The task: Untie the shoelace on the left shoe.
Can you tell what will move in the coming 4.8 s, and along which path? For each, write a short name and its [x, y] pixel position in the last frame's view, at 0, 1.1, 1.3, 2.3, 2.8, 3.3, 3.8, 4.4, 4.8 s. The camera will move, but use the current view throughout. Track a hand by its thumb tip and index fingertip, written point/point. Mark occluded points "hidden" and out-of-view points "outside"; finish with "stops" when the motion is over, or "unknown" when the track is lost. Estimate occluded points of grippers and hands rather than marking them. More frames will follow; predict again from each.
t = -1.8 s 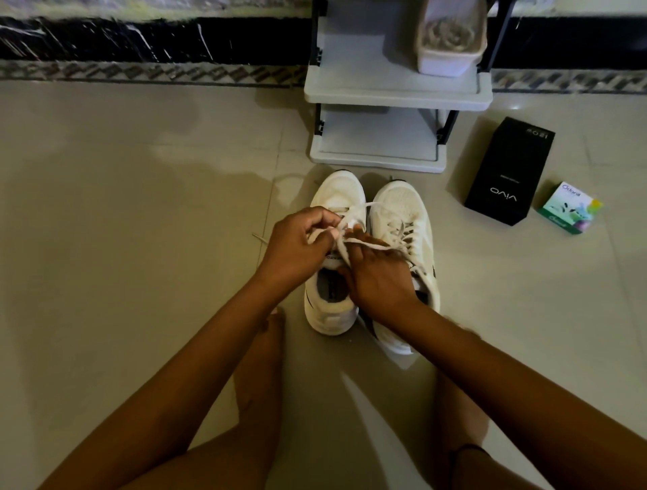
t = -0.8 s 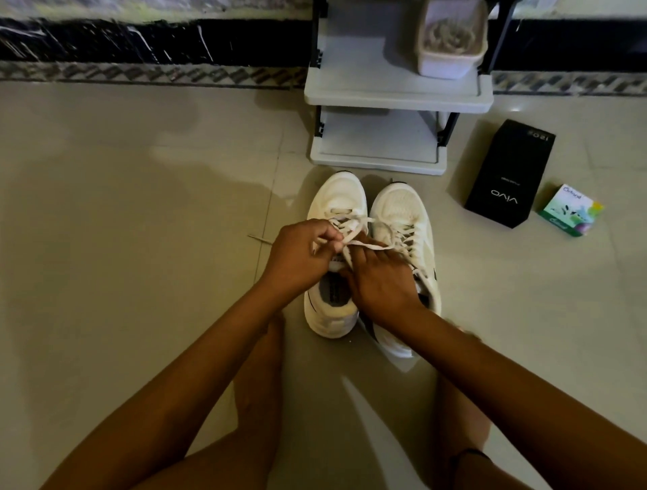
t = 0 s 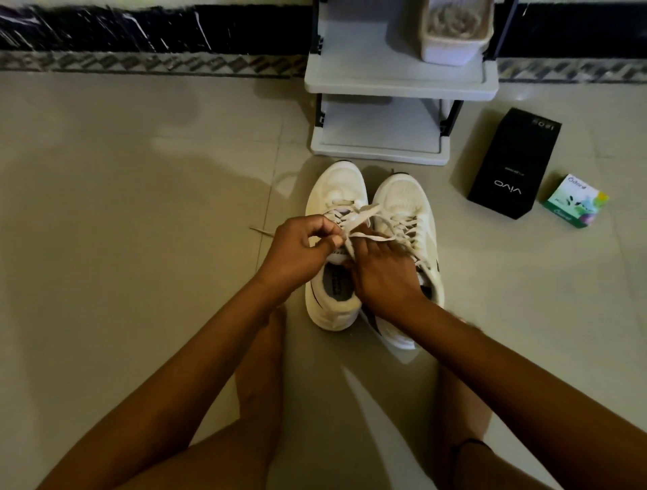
white shoelace: [348, 225] [336, 211] [334, 213] [337, 214] [335, 218] [334, 218] [330, 219] stops
left hand: [338, 237]/[345, 237] [337, 253]/[336, 231] [337, 257]/[329, 229] [339, 255]/[332, 230] [340, 257]/[331, 233] [337, 257]/[330, 234] [337, 257]/[327, 234] [341, 254]/[330, 235] [337, 257]/[329, 235]
right hand: [352, 273]/[362, 245] [340, 252]/[338, 225] [334, 245]/[341, 224] [336, 246]/[337, 221] [333, 249]/[334, 233] [329, 229]/[328, 229] [333, 230]/[335, 226] [331, 233]/[333, 231] [344, 255]/[348, 242]

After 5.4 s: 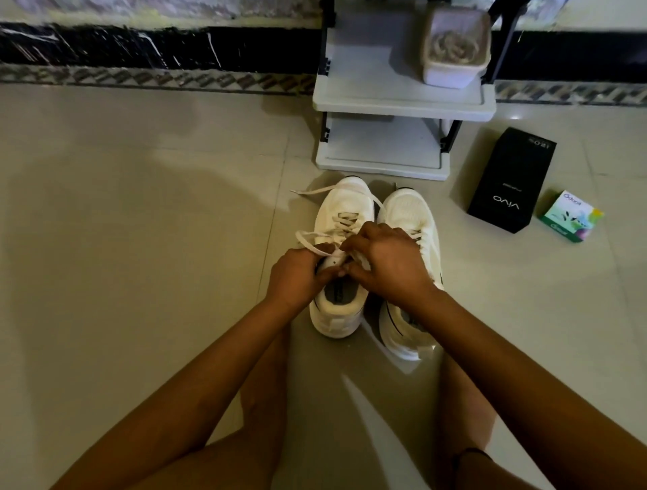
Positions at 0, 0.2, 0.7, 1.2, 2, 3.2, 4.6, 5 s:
white shoelace: [336, 233] [334, 232] [337, 234] [338, 230] [338, 231] [344, 223] [347, 227] [348, 228]
left hand: [350, 266]/[335, 247] [347, 265]/[337, 245] [344, 266]/[336, 247] [349, 264]/[336, 250] [347, 267]/[338, 249] [347, 266]/[336, 239] [338, 243]/[344, 235] [342, 243]/[343, 238]
right hand: [347, 262]/[346, 243] [340, 257]/[344, 251] [349, 260]/[349, 251] [339, 261]/[333, 236] [345, 262]/[348, 250] [356, 220]/[376, 174] [341, 265]/[357, 231] [342, 265]/[358, 231]

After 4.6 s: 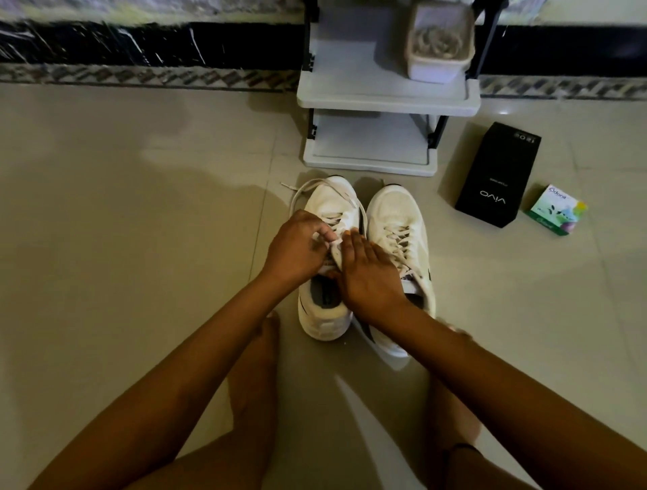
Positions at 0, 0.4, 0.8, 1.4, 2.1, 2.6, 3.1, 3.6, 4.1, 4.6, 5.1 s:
right hand: [329, 263]/[345, 228] [330, 264]/[346, 229] [329, 265]/[345, 230] [328, 265]/[346, 232] [330, 265]/[347, 232] [330, 270]/[353, 257] [329, 273]/[351, 268] [325, 266]/[342, 231] [328, 269]/[346, 241] [328, 276]/[348, 261] [330, 277]/[348, 258]

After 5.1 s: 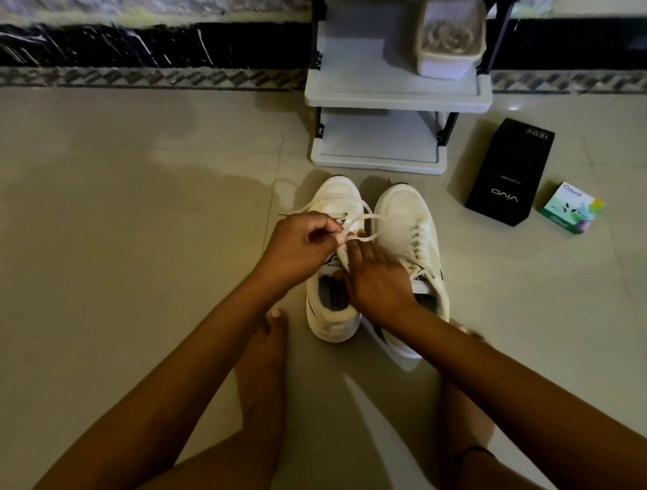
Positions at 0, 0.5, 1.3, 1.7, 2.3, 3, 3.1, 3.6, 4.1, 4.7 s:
white shoelace: [348, 227] [351, 231] [354, 212] [342, 224] [332, 224] stops
left hand: [344, 234]/[349, 232] [343, 240]/[349, 238] [347, 186]/[353, 182] [331, 273]/[327, 229] [335, 276]/[329, 237] [344, 280]/[332, 240] [346, 281]/[334, 242] [341, 276]/[330, 239] stops
right hand: [338, 277]/[357, 258] [337, 265]/[351, 235] [333, 264]/[351, 230] [346, 252]/[348, 223] [328, 241]/[332, 244] [332, 236]/[331, 244] [329, 246]/[333, 246] [331, 235]/[332, 244] [343, 260]/[348, 240] [338, 240]/[340, 229]

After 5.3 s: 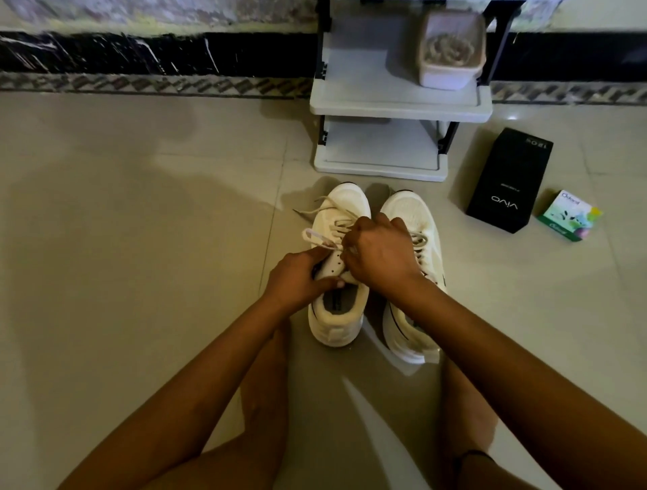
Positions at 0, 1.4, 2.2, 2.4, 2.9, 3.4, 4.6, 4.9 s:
white shoelace: [334, 232] [333, 232] [337, 230] [336, 229] [333, 227] [335, 234] [343, 229] [348, 229]
left hand: [346, 279]/[335, 245] [348, 278]/[336, 248] [347, 277]/[335, 246] [347, 277]/[336, 247] [346, 276]/[335, 243] [347, 279]/[336, 248] [312, 253]/[318, 250] [339, 245]/[341, 218]
right hand: [341, 245]/[343, 233] [342, 244]/[343, 233] [338, 242]/[340, 235] [331, 241]/[331, 233] [330, 235]/[333, 240] [344, 251]/[344, 242] [358, 255]/[356, 237] [343, 266]/[356, 228]

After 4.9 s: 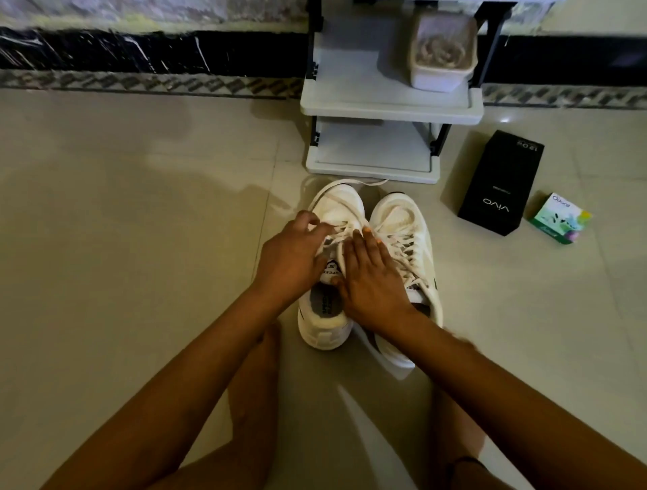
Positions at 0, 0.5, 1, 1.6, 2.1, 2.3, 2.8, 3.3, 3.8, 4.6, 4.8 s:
white shoelace: [339, 231] [338, 231] [338, 230] [337, 231] [336, 234] [337, 233] [343, 241] stops
left hand: [330, 248]/[332, 220] [333, 248]/[335, 238] [333, 245]/[339, 240] [342, 238]/[341, 234] [328, 252]/[332, 236] [329, 242]/[330, 238] [326, 248]/[330, 245] [328, 253]/[333, 241] [333, 249]/[341, 233] [327, 250]/[333, 240] [328, 248]/[333, 245]
right hand: [334, 268]/[347, 231] [332, 273]/[348, 235] [333, 274]/[348, 237] [333, 273]/[348, 236] [331, 274]/[347, 236] [332, 274]/[347, 237] [331, 278]/[350, 257] [331, 280]/[350, 261] [332, 279]/[349, 257] [329, 271]/[349, 243] [335, 279]/[352, 262]

